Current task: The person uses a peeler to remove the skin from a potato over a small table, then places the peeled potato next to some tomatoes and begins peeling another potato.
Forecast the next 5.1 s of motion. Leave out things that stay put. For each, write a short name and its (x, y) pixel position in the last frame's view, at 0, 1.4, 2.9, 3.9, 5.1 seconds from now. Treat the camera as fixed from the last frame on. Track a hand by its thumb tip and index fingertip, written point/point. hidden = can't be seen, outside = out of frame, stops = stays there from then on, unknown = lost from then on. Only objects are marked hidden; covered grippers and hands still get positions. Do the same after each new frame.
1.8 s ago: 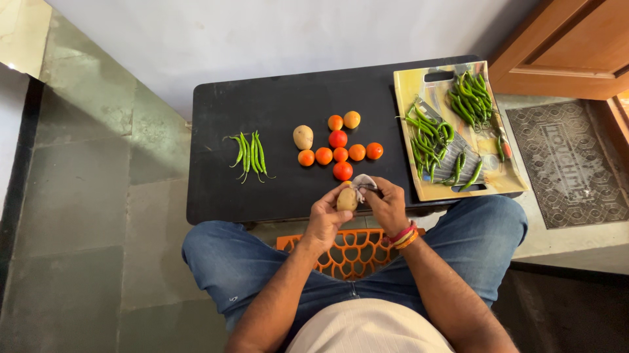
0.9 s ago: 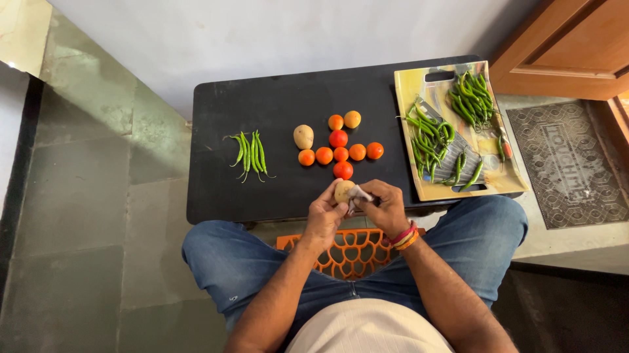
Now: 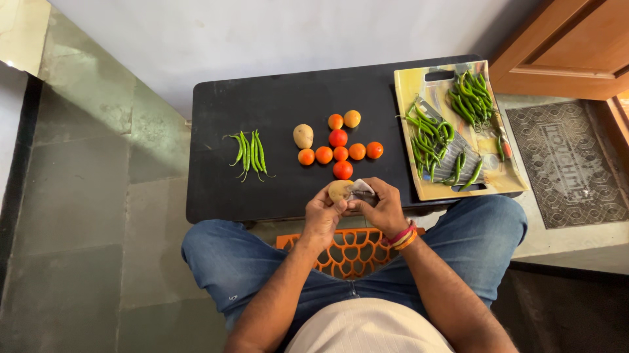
brown potato: (340, 191) (348, 198) (348, 199) (350, 198) (353, 201)
left hand: (345, 199)/(342, 183) (358, 216)/(349, 185) (359, 214)/(351, 183) (356, 216)/(350, 183) (353, 213)/(350, 183)
right hand: (347, 203)/(354, 188) (354, 198)/(354, 188) (361, 199)/(352, 187) (365, 188)/(359, 180) (368, 186)/(360, 179)

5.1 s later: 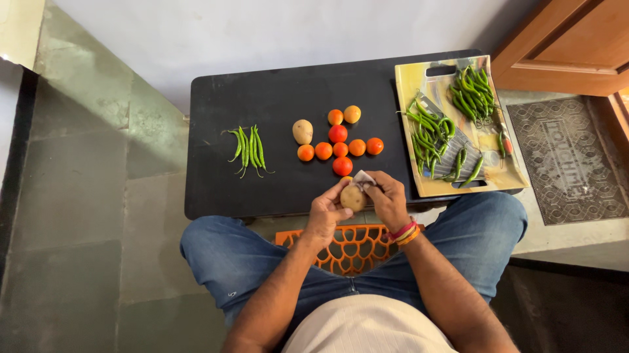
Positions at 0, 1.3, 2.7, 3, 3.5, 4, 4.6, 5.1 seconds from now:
brown potato: (353, 198) (344, 191) (345, 189) (348, 194) (343, 188) (345, 188) (349, 194) (343, 188)
small frayed grey-white cloth: (364, 180) (360, 193) (355, 195) (365, 181) (357, 194) (358, 196) (363, 178) (360, 197)
left hand: (352, 211)/(349, 181) (348, 204)/(346, 179) (348, 198)/(349, 179) (351, 201)/(351, 181) (346, 194)/(349, 182) (347, 196)/(346, 177) (348, 199)/(350, 182) (342, 192)/(345, 179)
right hand: (368, 184)/(360, 176) (362, 197)/(358, 193) (359, 200)/(353, 191) (365, 186)/(364, 177) (359, 199)/(354, 189) (362, 199)/(356, 190) (366, 184)/(357, 173) (358, 200)/(351, 190)

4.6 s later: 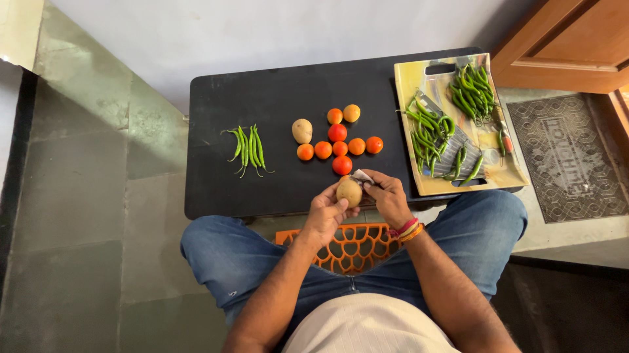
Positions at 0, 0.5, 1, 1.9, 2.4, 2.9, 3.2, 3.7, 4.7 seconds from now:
small frayed grey-white cloth: (363, 177) (360, 196) (358, 196) (363, 180) (356, 202) (355, 191) (365, 181) (357, 196) (363, 183)
right hand: (366, 183)/(357, 173) (358, 200)/(351, 190) (359, 199)/(353, 190) (361, 187)/(359, 175) (361, 205)/(351, 195) (362, 191)/(353, 181) (368, 183)/(361, 174) (364, 200)/(354, 188) (371, 188)/(358, 178)

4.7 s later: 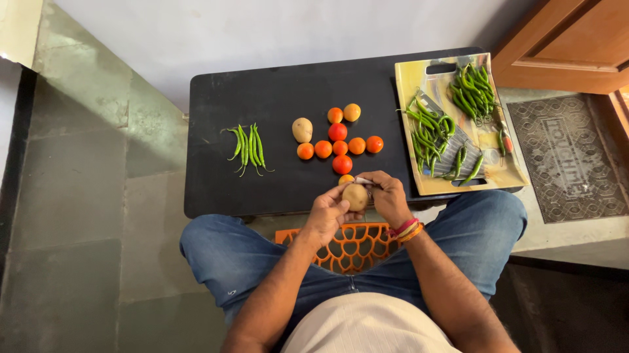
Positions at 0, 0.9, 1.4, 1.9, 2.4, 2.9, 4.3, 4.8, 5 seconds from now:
brown potato: (355, 197) (343, 188) (349, 197) (349, 193) (344, 190) (350, 193) (342, 191) (353, 200) (345, 194)
small frayed grey-white cloth: (364, 182) (359, 200) (360, 192) (363, 185) (362, 194) (360, 185) (362, 194) (359, 183) (360, 182)
left hand: (350, 199)/(355, 183) (335, 191)/(341, 175) (357, 208)/(354, 185) (349, 198)/(349, 179) (342, 192)/(345, 178) (350, 199)/(351, 179) (350, 199)/(346, 176) (353, 206)/(353, 187) (346, 196)/(346, 179)
right hand: (371, 188)/(358, 178) (376, 200)/(359, 197) (373, 193)/(356, 185) (366, 190)/(359, 181) (373, 195)/(361, 186) (367, 186)/(361, 178) stops

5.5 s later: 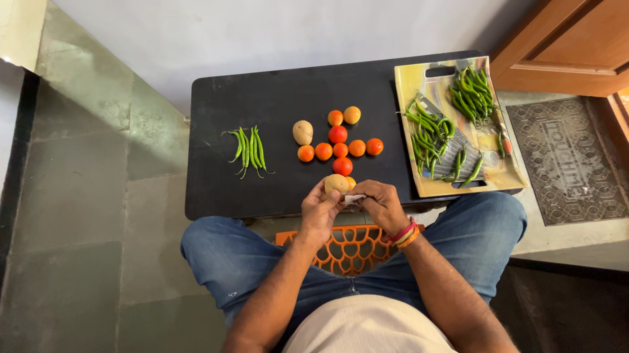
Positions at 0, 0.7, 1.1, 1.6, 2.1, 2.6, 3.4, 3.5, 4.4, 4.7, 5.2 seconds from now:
brown potato: (337, 185) (351, 197) (347, 198) (346, 192) (340, 186) (341, 191) (343, 189) (343, 189) (340, 188) (344, 193) (338, 191)
small frayed grey-white cloth: (354, 199) (356, 180) (349, 184) (356, 178) (347, 202) (347, 193) (365, 176) (365, 175) (350, 196) (363, 181) (344, 198)
left hand: (337, 189)/(336, 177) (345, 196)/(350, 182) (341, 192)/(349, 182) (335, 187)/(348, 179) (326, 184)/(342, 181) (331, 185)/(348, 183) (327, 183)/(350, 185) (326, 184)/(348, 185) (345, 197)/(338, 172) (351, 207)/(347, 177) (354, 201)/(343, 176)
right hand: (365, 198)/(351, 195) (366, 184)/(361, 170) (353, 195)/(354, 178) (355, 188)/(360, 176) (361, 203)/(351, 195) (364, 199)/(350, 187) (360, 184)/(357, 183) (360, 185)/(358, 184) (354, 201)/(350, 191) (360, 188)/(357, 182) (359, 202)/(347, 189)

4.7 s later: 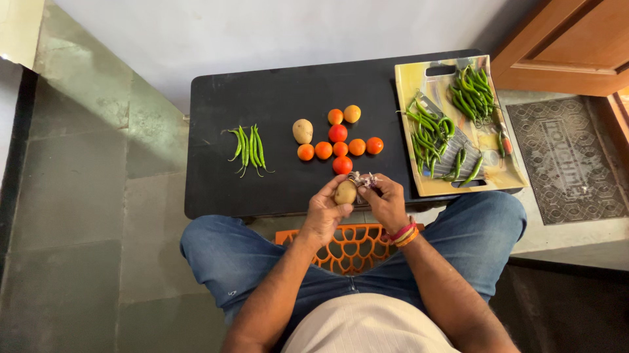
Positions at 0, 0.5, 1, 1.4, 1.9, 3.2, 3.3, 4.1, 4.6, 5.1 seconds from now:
small frayed grey-white cloth: (364, 180) (345, 198) (352, 190) (344, 201) (344, 201) (345, 199) (344, 199) (362, 179) stops
left hand: (351, 207)/(347, 177) (354, 201)/(344, 176) (357, 210)/(346, 175) (352, 201)/(341, 174) (350, 202)/(325, 174) (352, 200)/(344, 177) (349, 201)/(344, 178) (348, 197)/(343, 179) (351, 200)/(341, 175) (347, 195)/(349, 178)
right hand: (360, 188)/(358, 182) (360, 202)/(347, 188) (358, 195)/(351, 182) (360, 207)/(347, 198) (359, 204)/(345, 195) (359, 204)/(346, 192) (358, 205)/(345, 194) (362, 186)/(355, 187) (357, 192)/(355, 191) (361, 185)/(359, 183)

